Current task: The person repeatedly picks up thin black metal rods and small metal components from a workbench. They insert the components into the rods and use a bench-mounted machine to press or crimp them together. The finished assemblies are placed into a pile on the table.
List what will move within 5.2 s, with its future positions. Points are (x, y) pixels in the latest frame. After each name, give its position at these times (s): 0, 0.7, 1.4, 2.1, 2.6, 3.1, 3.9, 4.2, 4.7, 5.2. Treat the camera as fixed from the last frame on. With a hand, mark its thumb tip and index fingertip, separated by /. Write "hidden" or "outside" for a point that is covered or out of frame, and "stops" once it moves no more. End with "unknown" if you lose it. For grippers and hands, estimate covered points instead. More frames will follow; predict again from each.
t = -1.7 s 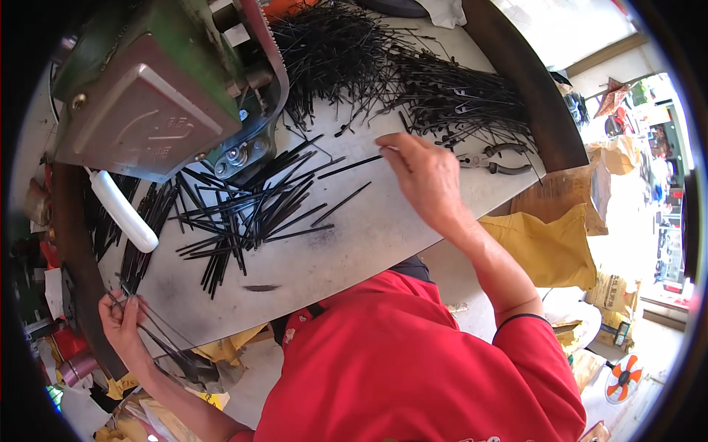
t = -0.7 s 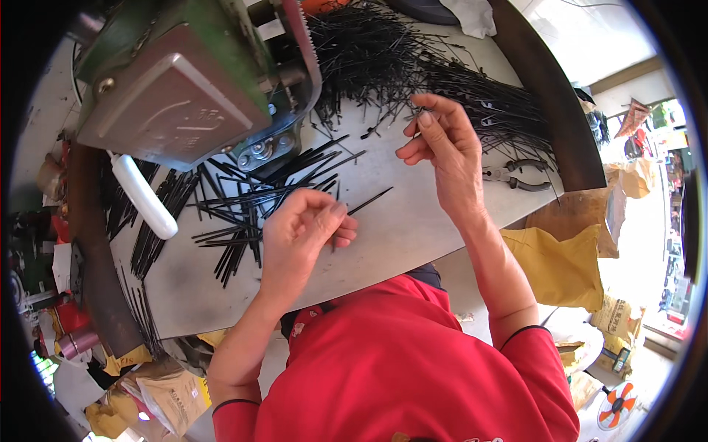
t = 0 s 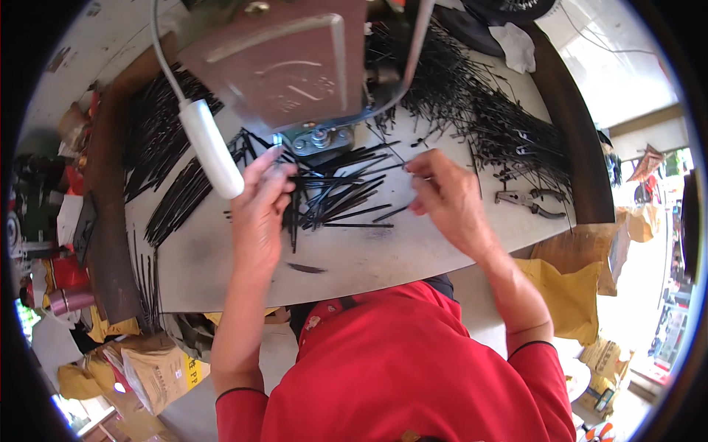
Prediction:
short black metal rod: (271, 193) (304, 179) (306, 179) (308, 178) (310, 178) (303, 186) (340, 209) (368, 211) (370, 250) (350, 162)
small hooked wire component: (393, 167) (335, 149) (333, 152) (331, 150) (331, 151) (329, 151) (338, 190) (373, 207) (353, 256) (337, 160)
long black channel rod: hidden hidden hidden hidden hidden hidden hidden hidden (201, 174) (299, 208)
left hand: (280, 172)/(280, 152) (314, 151)/(314, 136) (315, 153)/(316, 140) (315, 154)/(316, 140) (317, 154)/(317, 139) (308, 154)/(310, 141) (335, 190)/(337, 183) (342, 205)/(346, 198) (231, 158)/(228, 155) (301, 148)/(308, 140)
right hand: (416, 184)/(414, 171) (348, 162)/(343, 144) (345, 167)/(340, 147) (348, 167)/(340, 140) (346, 165)/(337, 142) (343, 166)/(338, 149) (358, 202)/(346, 187) (383, 201)/(373, 186) (383, 261)/(352, 234) (342, 151)/(334, 153)

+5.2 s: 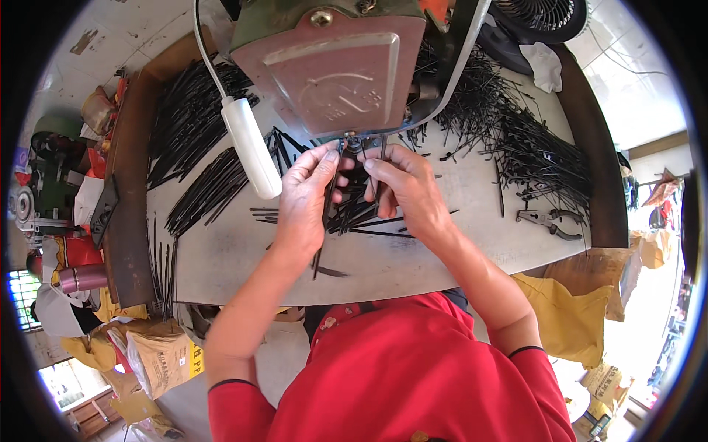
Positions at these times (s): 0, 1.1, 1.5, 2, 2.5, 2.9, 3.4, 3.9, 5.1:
short black metal rod: (379, 171) (372, 175) (375, 178) (361, 176) (395, 149) (397, 144) (394, 140) (380, 142) (340, 217)
long black channel rod: (326, 212) (340, 215) (362, 218) (356, 219) (354, 168) (332, 148) (337, 143) (341, 140) (334, 211)
left hand: (332, 154)/(340, 146) (347, 157)/(347, 145) (356, 193)/(351, 174) (348, 197)/(347, 184) (317, 187)/(315, 175) (308, 155)/(298, 154) (311, 151)/(300, 149) (287, 148)/(289, 143) (347, 151)/(345, 145)
right hand: (373, 160)/(364, 161) (366, 161)/(367, 166) (369, 166)/(364, 167) (351, 172)/(351, 161) (398, 139)/(388, 146) (412, 135)/(395, 137) (406, 130)/(390, 136) (404, 137)/(393, 145) (366, 152)/(364, 159)

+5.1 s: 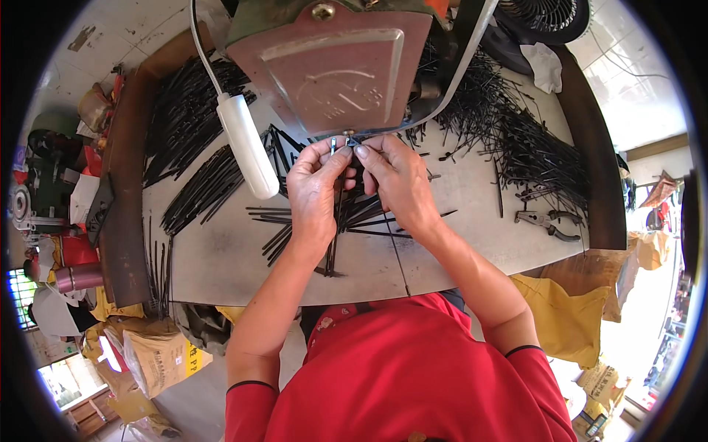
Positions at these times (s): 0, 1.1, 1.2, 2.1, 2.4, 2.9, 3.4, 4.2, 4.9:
short black metal rod: (338, 215) (360, 240) (355, 240) (367, 235) (366, 229) (365, 229) (350, 240) hidden hidden
long black channel rod: (332, 210) (368, 216) (369, 217) (380, 210) (378, 205) (376, 204) (371, 210) (171, 276) (171, 276)
thin black tipped rod: (387, 224) (401, 227) (404, 229) (406, 223) (404, 219) (403, 218) (407, 222) hidden hidden
short black metal rod: (412, 226) (412, 226) (412, 226) (412, 226) (412, 226) (412, 226) (412, 226) (412, 226) (432, 214)
left hand: (347, 149)/(345, 143) (355, 169)/(345, 170) (356, 169)/(344, 169) (359, 157)/(343, 160) (353, 151)/(339, 154) (354, 153)/(339, 157) (352, 150)/(339, 152) (157, 242)/(141, 226) (425, 217)/(428, 216)
right hand: (366, 150)/(363, 158) (374, 168)/(367, 171) (375, 168)/(365, 171) (373, 158)/(360, 162) (368, 152)/(355, 155) (371, 154)/(359, 158) (370, 151)/(357, 158) (441, 167)/(443, 165) (483, 183)/(488, 179)

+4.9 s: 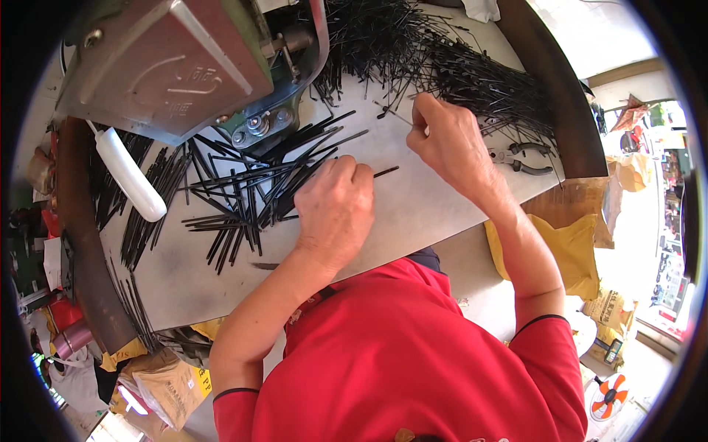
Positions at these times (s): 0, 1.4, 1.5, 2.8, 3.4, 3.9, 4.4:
short black metal rod: (374, 176) (255, 172) (255, 172) (376, 160) (326, 179) (289, 151) (287, 149)
small hooked wire component: (403, 118) (275, 135) (276, 136) (338, 180) (300, 170) (276, 147) (274, 146)
long black channel rod: hidden hidden hidden hidden (155, 232) (260, 200) (260, 198)
left hand: (361, 182)/(363, 181) (253, 141)/(255, 126) (253, 141)/(254, 126) (217, 180)/(217, 171) (172, 155)/(167, 149) (254, 139)/(255, 128) (254, 136)/(255, 125)
right hand: (421, 129)/(426, 123) (284, 144)/(282, 129) (284, 143)/(282, 129) (350, 167)/(347, 146) (310, 173)/(313, 175) (273, 135)/(275, 141) (271, 135)/(274, 139)

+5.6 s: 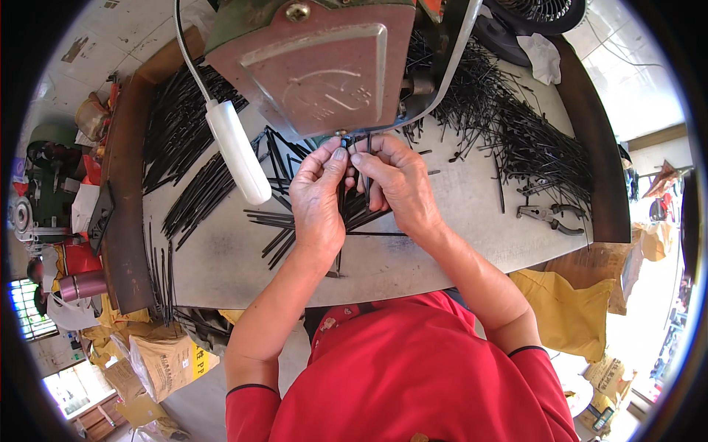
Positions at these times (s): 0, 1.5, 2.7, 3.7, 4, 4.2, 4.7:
short black metal rod: (368, 172) (364, 168) (397, 141) (386, 129) (304, 185) (298, 230) (333, 237)
long black channel rod: (341, 210) (357, 217) (334, 143) (340, 133) (298, 177) (295, 216) (344, 218)
left hand: (341, 153)/(340, 142) (352, 196)/(350, 186) (309, 152)/(303, 153) (292, 143)/(285, 137) (259, 147)/(266, 143) (279, 149)/(285, 146) (342, 160)/(338, 159)
right hand: (363, 156)/(357, 161) (354, 162)/(355, 160) (411, 131)/(398, 136) (406, 115)/(393, 118) (474, 160)/(482, 151) (518, 166)/(523, 161) (384, 172)/(381, 162)

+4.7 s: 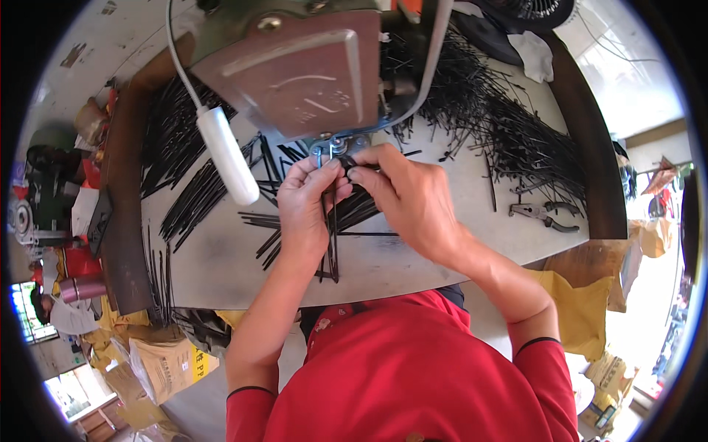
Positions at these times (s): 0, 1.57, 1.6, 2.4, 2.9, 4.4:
short black metal rod: (324, 238) (315, 225) (314, 224) (360, 248) (367, 235) hidden
long black channel rod: (334, 219) (313, 204) (314, 203) (363, 217) (365, 205) (184, 297)
thin black tipped rod: (382, 182) (400, 211) (398, 210) (402, 223) (397, 216) hidden
left hand: (331, 162)/(328, 162) (332, 150)/(328, 145) (333, 150)/(328, 146) (348, 165)/(332, 172) (342, 156)/(326, 163) (320, 243)/(324, 229)
right hand: (371, 173)/(367, 163) (347, 144)/(346, 155) (346, 145)/(346, 155) (365, 169)/(353, 168) (359, 158)/(347, 161) (472, 144)/(460, 134)

